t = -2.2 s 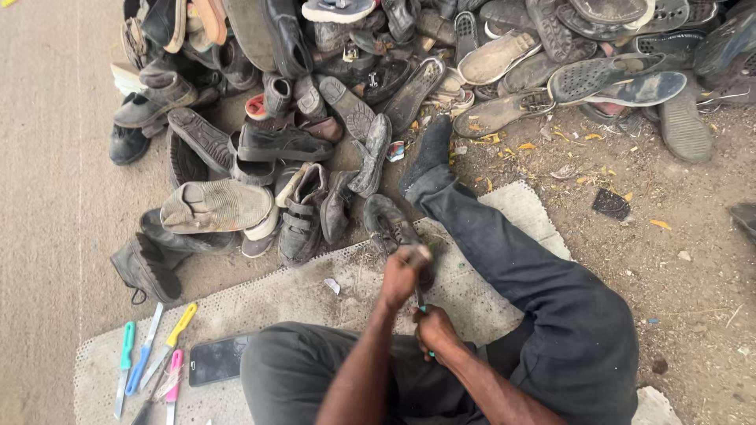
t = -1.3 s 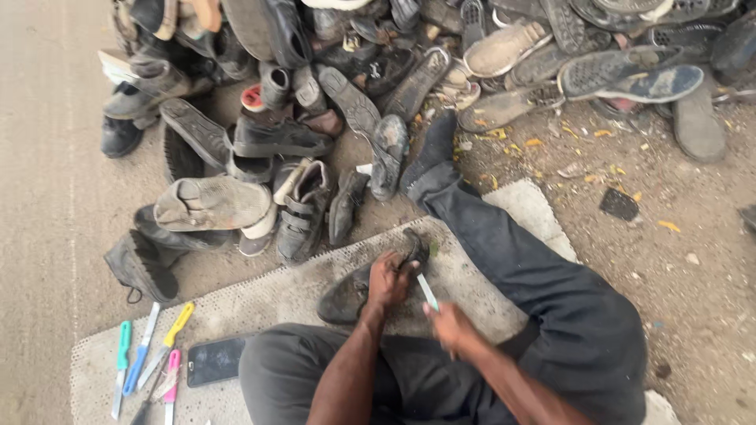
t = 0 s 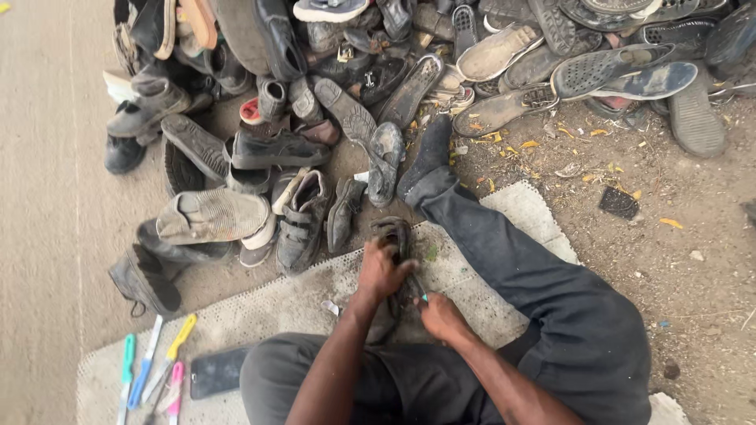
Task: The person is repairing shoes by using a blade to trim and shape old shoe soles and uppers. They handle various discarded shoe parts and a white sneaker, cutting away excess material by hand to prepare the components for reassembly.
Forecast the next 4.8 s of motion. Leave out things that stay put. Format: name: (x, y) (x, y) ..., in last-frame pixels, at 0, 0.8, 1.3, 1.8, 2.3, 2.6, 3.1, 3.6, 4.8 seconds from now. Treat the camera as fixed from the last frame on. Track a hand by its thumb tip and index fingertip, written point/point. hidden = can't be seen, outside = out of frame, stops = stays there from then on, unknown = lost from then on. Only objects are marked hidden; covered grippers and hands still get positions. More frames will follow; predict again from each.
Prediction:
teal-handled knife: (423, 296) (419, 292) (421, 308) (419, 296) (420, 330) (415, 354) (434, 327) (440, 282) (443, 294)
black shoe with stitched sole: (390, 277) (396, 276) (383, 275) (381, 274) (383, 276) (383, 275) (383, 276) (367, 272) (360, 285)
left hand: (416, 257)/(398, 248) (409, 256)/(400, 257) (382, 239)/(377, 244) (399, 256)/(381, 250) (396, 253)/(381, 250) (394, 252)/(378, 251) (419, 286)/(410, 261) (415, 265)/(404, 254) (372, 235)/(369, 243)
right hand: (411, 294)/(421, 304) (414, 292)/(416, 310) (419, 316)/(424, 324) (416, 302)/(423, 312) (414, 336)/(421, 350) (409, 357)/(418, 375) (428, 330)/(438, 336) (437, 287)/(448, 286) (444, 307)/(449, 309)

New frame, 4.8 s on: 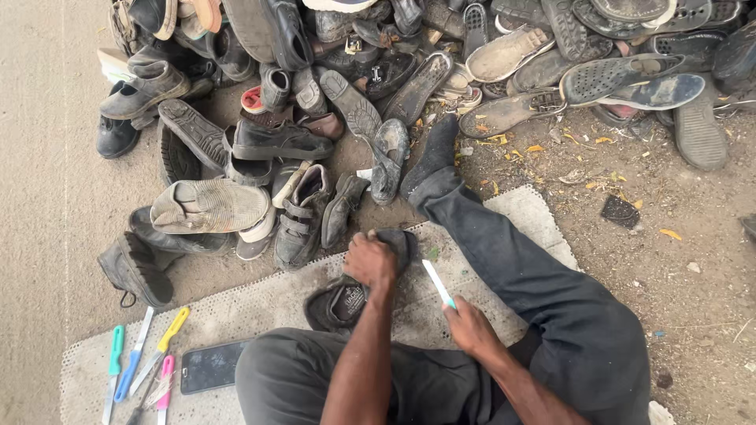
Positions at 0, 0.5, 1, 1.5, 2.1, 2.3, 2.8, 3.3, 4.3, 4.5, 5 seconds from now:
teal-handled knife: (443, 292) (424, 277) (409, 298) (402, 314) (412, 282) (407, 281) (403, 294) (408, 320) (426, 268) (425, 260) (415, 265)
black shoe with stitched sole: (360, 281) (367, 271) (372, 270) (376, 273) (381, 264) (382, 261) (381, 262) (380, 262) (377, 269) (378, 267) (381, 263)
left hand: (373, 230)/(370, 239) (390, 233)/(381, 231) (377, 221)/(371, 225) (374, 219)/(369, 223) (390, 216)/(358, 221) (401, 222)/(367, 216) (395, 221)/(368, 220) (384, 220)/(366, 221) (390, 259)/(374, 241) (398, 265)/(374, 238) (397, 265)/(377, 230)
right hand: (444, 304)/(449, 307) (425, 287)/(429, 289) (407, 305)/(412, 312) (396, 320)/(400, 334) (405, 284)/(412, 296) (402, 284)/(408, 298) (401, 303)/(405, 318) (407, 332)/(410, 345) (429, 277)/(429, 267) (432, 275)/(432, 265) (420, 273)/(420, 261)

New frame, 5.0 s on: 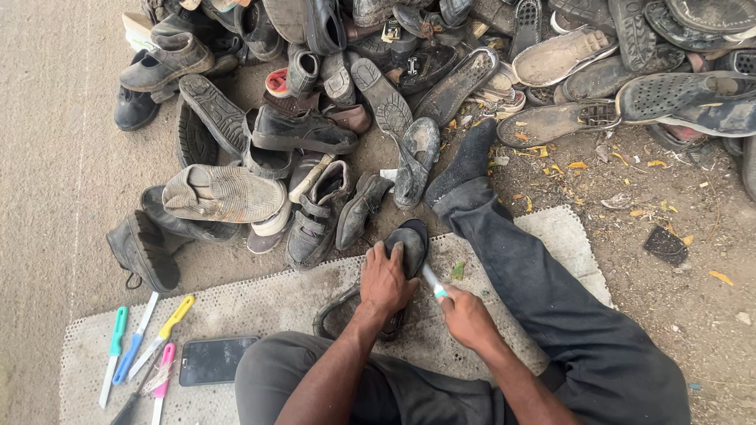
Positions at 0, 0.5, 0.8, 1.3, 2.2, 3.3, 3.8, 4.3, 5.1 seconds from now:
teal-handled knife: (436, 284) (436, 273) (435, 275) (469, 285) (530, 265) (425, 256) (460, 301) (413, 293) (419, 311)
black shoe with stitched sole: (398, 277) (391, 277) (391, 277) (391, 277) (454, 299) hidden hidden hidden hidden
black shoe upper: hidden (345, 259) (309, 247) (529, 347) hidden hidden hidden hidden hidden
dusty grey strap shoe: (416, 163) (416, 163) (416, 163) (416, 163) (416, 163) (384, 225) (399, 274) (400, 268) (399, 264)
left hand: (417, 283)/(399, 242) (354, 255)/(357, 233) (307, 245)/(295, 214) (499, 327)/(464, 283) (373, 291)/(360, 273) (381, 260)/(374, 257) (386, 293)/(368, 269) (400, 300)/(397, 284) (394, 293)/(395, 281)
right hand: (441, 294)/(440, 280) (440, 288)/(440, 275) (440, 291)/(440, 283) (457, 295)/(466, 294) (506, 269)/(513, 263) (405, 257)/(411, 254) (460, 322)/(462, 323) (416, 303)/(423, 304) (425, 333)/(433, 326)

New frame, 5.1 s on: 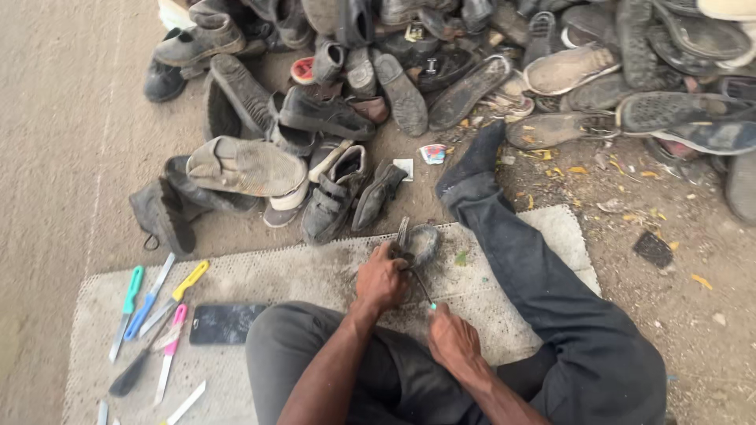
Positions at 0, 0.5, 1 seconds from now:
teal-handled knife: (428, 297) (420, 293) (407, 306)
right hand: (432, 318)/(440, 313) (417, 304)/(416, 320) (404, 314)/(401, 323)

